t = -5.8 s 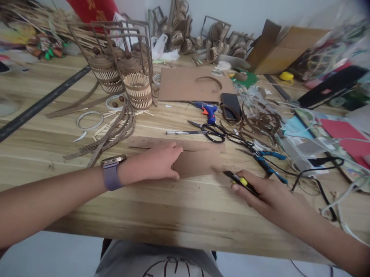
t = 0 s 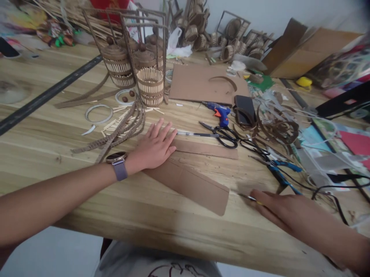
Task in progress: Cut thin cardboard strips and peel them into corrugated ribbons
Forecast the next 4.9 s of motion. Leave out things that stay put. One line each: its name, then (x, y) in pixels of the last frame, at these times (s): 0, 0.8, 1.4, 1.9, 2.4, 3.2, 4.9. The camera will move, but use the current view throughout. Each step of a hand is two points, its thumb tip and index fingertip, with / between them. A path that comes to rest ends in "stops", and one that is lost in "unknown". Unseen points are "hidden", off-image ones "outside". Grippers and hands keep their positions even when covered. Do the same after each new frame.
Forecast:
black and yellow utility knife: (258, 202) (181, 165) (197, 174) (212, 182) (166, 167) hidden (156, 165)
left hand: (174, 147)/(176, 131) (175, 147)/(176, 130) (174, 146)/(175, 130) (167, 146)/(166, 129) (157, 148)/(160, 134) (157, 146)/(160, 133) (141, 192)/(151, 177)
right hand: (250, 198)/(252, 203) (189, 166)/(189, 168) unknown

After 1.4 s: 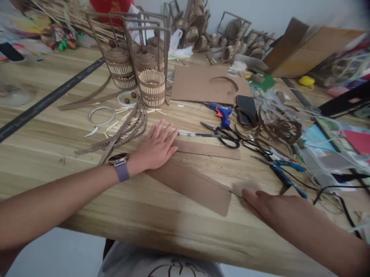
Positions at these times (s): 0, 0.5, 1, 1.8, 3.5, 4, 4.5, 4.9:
black and yellow utility knife: (200, 175) (215, 184) (168, 168) hidden (157, 166) (188, 159) (220, 152) (220, 152)
wide rectangular cardboard piece: (188, 182) (188, 182) (188, 182) (188, 182) (188, 182) (188, 182) (188, 187) (190, 190)
left hand: (176, 147)/(177, 131) (169, 147)/(168, 130) (159, 149)/(162, 135) (160, 147)/(162, 134) (144, 193)/(153, 178) (149, 190)/(153, 181) (165, 186)/(163, 175) (163, 194)/(165, 197)

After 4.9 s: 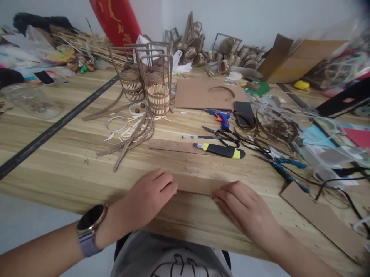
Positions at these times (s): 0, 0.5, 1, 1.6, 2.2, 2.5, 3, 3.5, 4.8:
black and yellow utility knife: (221, 151) (221, 151) (221, 151) (221, 151) (221, 151) (221, 151) (221, 151) (240, 153) (284, 231)
wide rectangular cardboard piece: (195, 185) (194, 192) (198, 191) (198, 187) (200, 184) (199, 186) (206, 191) (205, 190) (209, 191)
left hand: (172, 186)/(173, 190) (174, 200)/(170, 202) (177, 198)/(167, 205) (178, 194)/(169, 201) (176, 188)/(180, 186) (175, 185)/(182, 180) (191, 203)/(206, 201) stops
right hand: (219, 197)/(214, 196) (211, 211)/(208, 208) (224, 213)/(224, 206) (224, 209)/(226, 210) (223, 197)/(217, 191) (222, 191)/(215, 188) (219, 170)/(217, 163) (239, 159)/(233, 157) (276, 221)/(263, 225)

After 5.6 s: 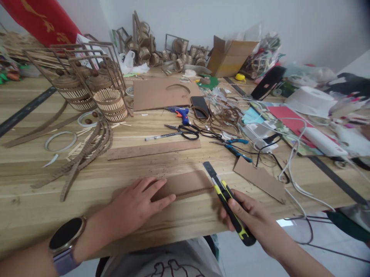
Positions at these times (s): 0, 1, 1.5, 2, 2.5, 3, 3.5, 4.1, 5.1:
black and yellow utility knife: (231, 205) (231, 186) (228, 183) (225, 179) (229, 186) (220, 169) (216, 163) (215, 164) (215, 172)
wide rectangular cardboard piece: (171, 188) (175, 185) (175, 181) (174, 179) (174, 180) (168, 177) (158, 187) (159, 189) (158, 194)
left hand: (155, 201)/(173, 198) (175, 200)/(191, 189) (174, 198)/(190, 188) (176, 194)/(190, 184) (176, 194)/(190, 184) (171, 184)/(187, 175) (189, 170)/(189, 168) (185, 171)/(194, 167) (187, 172)/(199, 160)
right hand: (225, 198)/(223, 210) (234, 192)/(219, 179) (233, 188)/(218, 177) (230, 185)/(217, 175) (232, 191)/(220, 179) (222, 175)/(213, 164) (219, 167)/(209, 158) (221, 170)/(211, 162) (219, 179)/(208, 168)

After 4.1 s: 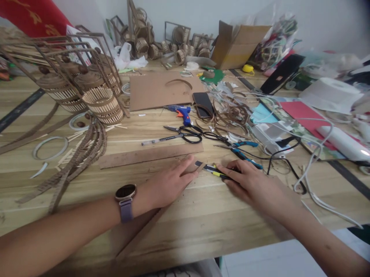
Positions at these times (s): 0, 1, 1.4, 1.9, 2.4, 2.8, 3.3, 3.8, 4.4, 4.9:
black and yellow utility knife: (221, 174) (219, 182) (219, 182) (218, 186) (212, 190) (211, 202) (206, 201) (204, 209) (199, 215) (186, 229)
left hand: (187, 180)/(196, 174) (189, 181)/(202, 167) (190, 194)/(206, 169) (186, 198)/(204, 168) (188, 199)/(205, 168) (187, 199)/(204, 167) (189, 200)/(204, 167) (184, 201)/(200, 177) (176, 214)/(195, 183) (175, 216)/(195, 181)
right hand: (227, 179)/(215, 168) (224, 190)/(212, 176) (223, 189)/(211, 174) (221, 192)/(210, 177) (217, 199)/(206, 183) (215, 205)/(204, 187) (210, 209)/(199, 191) (212, 217)/(200, 197) (205, 222)/(193, 202) (194, 239)/(181, 215)

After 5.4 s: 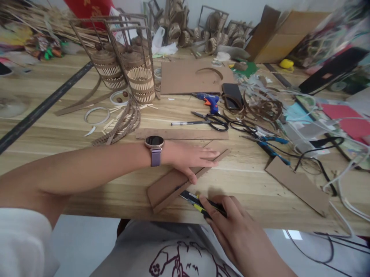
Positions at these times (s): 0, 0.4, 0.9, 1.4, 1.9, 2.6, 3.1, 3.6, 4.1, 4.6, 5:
black and yellow utility knife: (203, 208) (200, 204) (198, 211) (188, 211) (185, 215) (190, 223) (245, 153) (264, 169) stops
wide rectangular cardboard piece: (184, 175) (186, 175) (187, 174) (185, 173) (186, 174) (187, 174) (194, 162) (186, 134) (183, 128) (175, 126) (175, 126)
thin cardboard strip: hidden hidden hidden hidden hidden (199, 180) (199, 180) (199, 180) (190, 131) (203, 109) (217, 121)
left hand: (198, 187)/(217, 167) (189, 193)/(208, 179) (188, 193)/(207, 178) (187, 191)/(208, 179) (187, 192)/(208, 178) (187, 193)/(208, 178) (180, 187)/(183, 180) (169, 139)/(175, 141) (160, 133)/(160, 140) (198, 139)/(194, 148) (198, 147)/(193, 162)
right hand: (212, 217)/(199, 195) (208, 214)/(196, 194) (208, 218)/(193, 198) (201, 219)/(186, 202) (197, 219)/(181, 204) (210, 231)/(188, 216) (246, 158)/(248, 145) (227, 152)/(225, 139) (221, 133)/(214, 132) (195, 135)/(194, 140) (202, 141)/(198, 141)

